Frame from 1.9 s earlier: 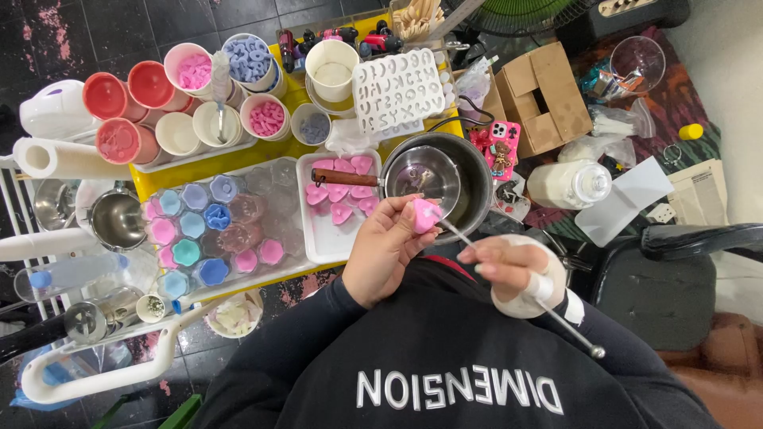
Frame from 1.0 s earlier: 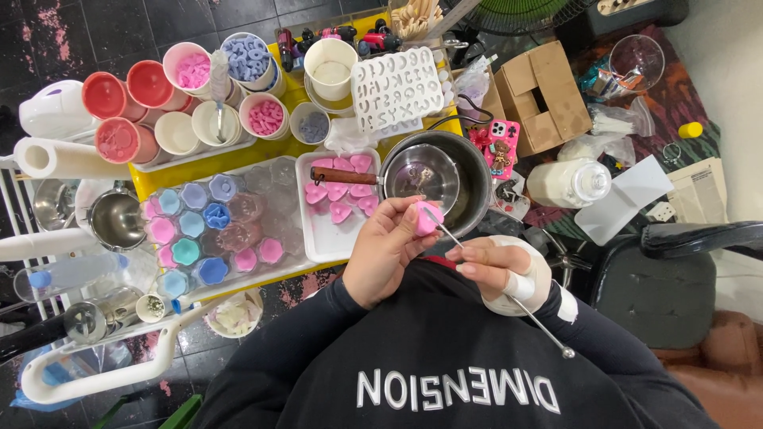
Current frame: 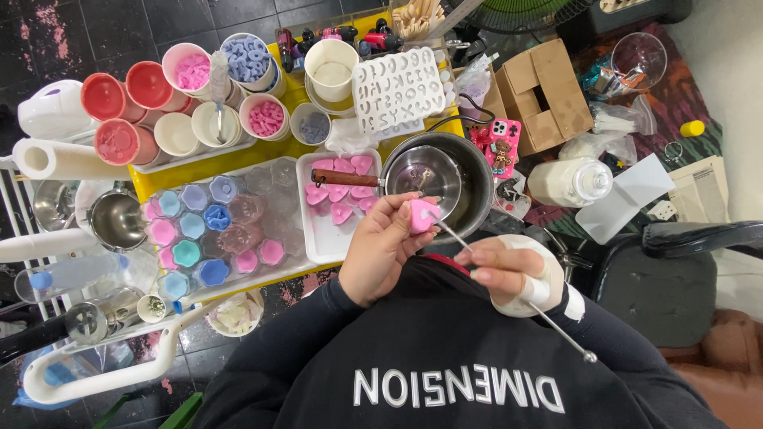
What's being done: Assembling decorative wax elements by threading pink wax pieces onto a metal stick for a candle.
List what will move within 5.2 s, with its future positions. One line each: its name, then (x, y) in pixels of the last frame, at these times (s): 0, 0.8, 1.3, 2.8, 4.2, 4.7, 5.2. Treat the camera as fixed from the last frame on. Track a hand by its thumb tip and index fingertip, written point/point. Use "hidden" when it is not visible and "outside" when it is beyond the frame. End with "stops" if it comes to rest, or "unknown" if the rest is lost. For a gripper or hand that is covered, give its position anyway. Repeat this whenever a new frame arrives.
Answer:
long metal stick with ball end: (508, 285) (494, 281) (501, 283) (498, 286) (503, 274) (497, 257) (487, 222)
pink wax heart: (422, 216) (420, 216) (417, 213) (417, 214) (418, 221) (419, 231) (413, 230)
left hand: (403, 206)/(418, 197) (399, 206)/(414, 200) (398, 205)/(406, 197) (398, 205)/(406, 198) (405, 214)/(416, 194) (406, 223)/(419, 199) (398, 223)/(414, 198)
right hand: (477, 266)/(478, 271) (466, 267)/(461, 271) (469, 280)/(473, 272) (461, 277)/(463, 275) (475, 271)/(480, 264) (480, 249)/(460, 241) (491, 228)/(494, 220)

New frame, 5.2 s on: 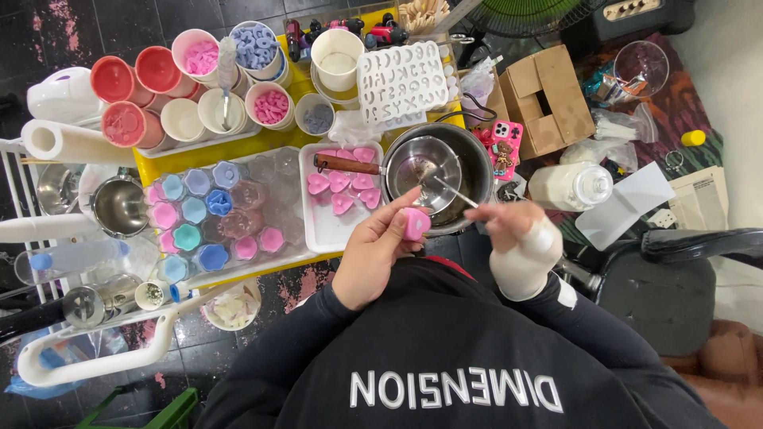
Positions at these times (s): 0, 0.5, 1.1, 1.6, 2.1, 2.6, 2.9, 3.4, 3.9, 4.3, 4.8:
long metal stick with ball end: (489, 216) (532, 190) (552, 193) (541, 207) (536, 196) (540, 219) (465, 241) (423, 245) (436, 229) (476, 192) (495, 196)
pink wax heart: (415, 223) (396, 218) (384, 214) (382, 209) (383, 217) (377, 226) (369, 233) (352, 244) (365, 241) (367, 238) (368, 235)
left hand: (401, 215)/(417, 192) (377, 212)/(389, 189) (367, 205)/(382, 184) (367, 203)/(378, 172) (380, 227)/(392, 197) (380, 248)/(362, 186) (374, 248)/(353, 199) (346, 261)/(323, 197) (359, 258)/(335, 194) (361, 254)/(336, 194) (360, 249)/(341, 194)
right hand: (493, 222)/(496, 214) (523, 180)/(516, 168) (552, 183)/(552, 165) (546, 198)/(549, 180) (543, 185)/(541, 172) (542, 214)/(522, 204) (426, 242)/(427, 232) (377, 261)/(375, 224) (392, 230)/(396, 222) (440, 183)/(444, 177) (450, 242)/(445, 184)

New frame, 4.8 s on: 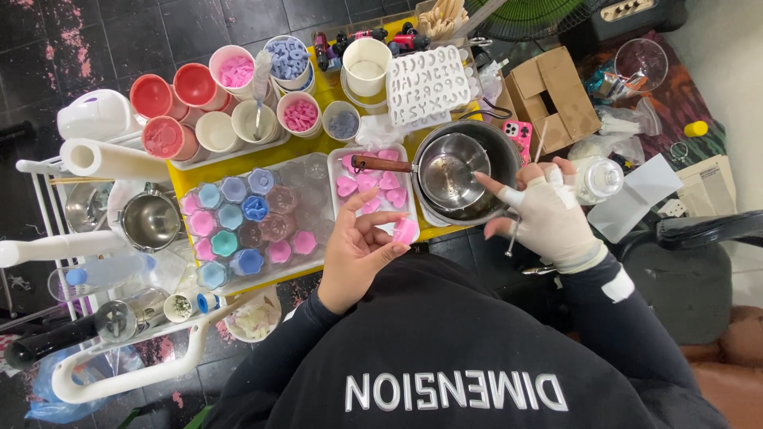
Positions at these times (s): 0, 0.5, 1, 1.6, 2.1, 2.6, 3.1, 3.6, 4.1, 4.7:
long metal stick with ball end: (527, 188) (547, 190) (537, 192) (537, 152) (577, 128) (548, 215) (531, 230) (511, 222) (520, 226) (516, 233)
pink wax heart: (405, 231) (412, 230) (401, 234) (406, 233) (399, 233) (410, 220) (375, 219) (358, 230) (366, 229) (376, 221)
left hand: (399, 245)/(376, 193) (405, 244)/(383, 193) (396, 248)/(374, 197) (399, 246)/(378, 196) (393, 245)/(374, 196) (407, 237)/(413, 205) (384, 231)/(373, 203) (366, 239)/(358, 218) (369, 220)/(351, 198) (378, 209)/(357, 203)
right hand: (484, 235)/(477, 179) (496, 240)/(496, 171) (496, 245)/(488, 184) (473, 195)/(523, 109) (500, 179)/(554, 92) (517, 199)/(517, 207) (500, 217)/(498, 221) (476, 210)/(474, 213) (488, 211)/(486, 215) (483, 219)/(482, 220)

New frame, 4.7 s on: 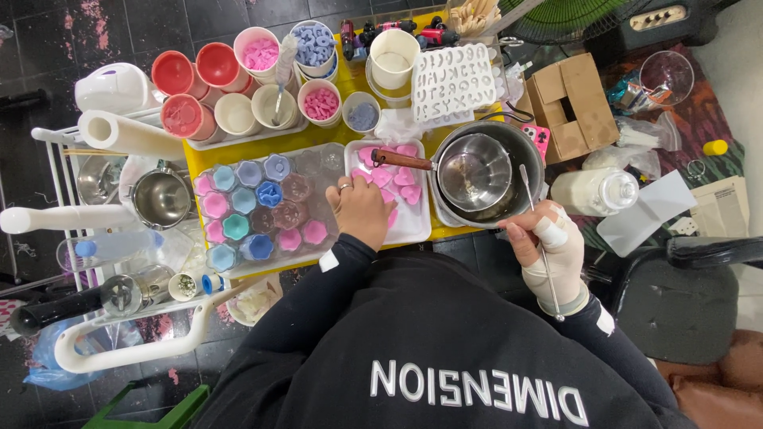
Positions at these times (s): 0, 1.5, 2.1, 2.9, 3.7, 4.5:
long metal stick with ball end: (540, 242) (533, 248) (540, 246) (481, 231) (511, 241) (536, 227)
pink wax heart: (392, 218) (410, 211) stops
pink wax heart: (385, 197) (383, 197) (382, 200) (427, 230) (432, 243) (373, 226)
left hand: (394, 206)/(373, 199) (388, 205)/(371, 193) (386, 209)/(374, 204) (408, 218)/(427, 229) (432, 262)/(443, 223) (379, 238)/(367, 220)
right hand: (507, 225)/(505, 227) (499, 230)/(497, 232) (507, 227)/(504, 230) (429, 259)/(432, 208) (452, 265)/(460, 235) (495, 217)/(498, 200)

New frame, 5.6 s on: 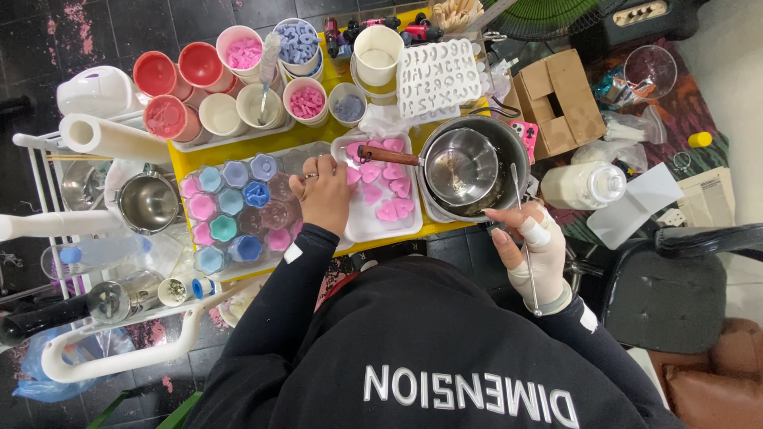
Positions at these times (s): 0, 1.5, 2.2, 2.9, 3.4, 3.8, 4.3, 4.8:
long metal stick with ball end: (525, 238) (484, 225) (501, 179) (499, 171) (506, 193) (510, 189) (520, 196) (522, 198)
pink wax heart: (352, 175) (418, 228) (410, 212) (364, 227) stops
clear mold with pink wax: (298, 229) (298, 229) (298, 229) (298, 229) (298, 229) (298, 229) (306, 236) (310, 241)
left hand: (353, 187)/(342, 169) (404, 237)/(427, 215) (410, 229)/(413, 191) (369, 239)/(358, 221) (340, 243)/(318, 232) (322, 253)/(299, 229) (325, 247)/(304, 232) (328, 250)/(303, 237)
right hand: (488, 233)/(488, 214) (441, 225)/(441, 209) (470, 185)/(467, 172) (460, 185)/(473, 180) (469, 182)/(473, 180) (478, 179)/(479, 171) (485, 183)/(487, 178) (487, 186)/(488, 181)

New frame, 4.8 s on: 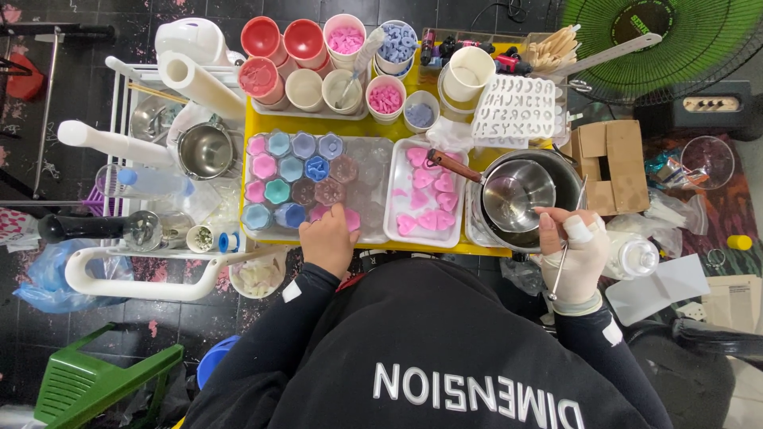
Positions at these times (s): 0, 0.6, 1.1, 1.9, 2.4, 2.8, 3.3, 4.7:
long metal stick with ball end: (570, 237) (577, 220) (583, 207) (603, 254) (616, 278) (541, 282) (518, 274) (534, 242)
clear mold with pink wax: (349, 219) (356, 222) (402, 226) (437, 235) (444, 248) (441, 241) (437, 238) (452, 254)
left hand: (359, 234)/(341, 215) (363, 235)/(349, 210) (414, 247)/(400, 209) (406, 202)/(466, 228) (459, 275)/(461, 227) (449, 242)/(450, 225) (443, 243)/(445, 222) (461, 260)/(459, 239)
right hand: (539, 216)/(541, 212) (501, 261)/(572, 203) (697, 312)/(583, 254) (713, 332)/(593, 283) (762, 344)/(634, 320) (690, 330)/(554, 318) (634, 320)/(535, 307) (639, 227)/(561, 262)

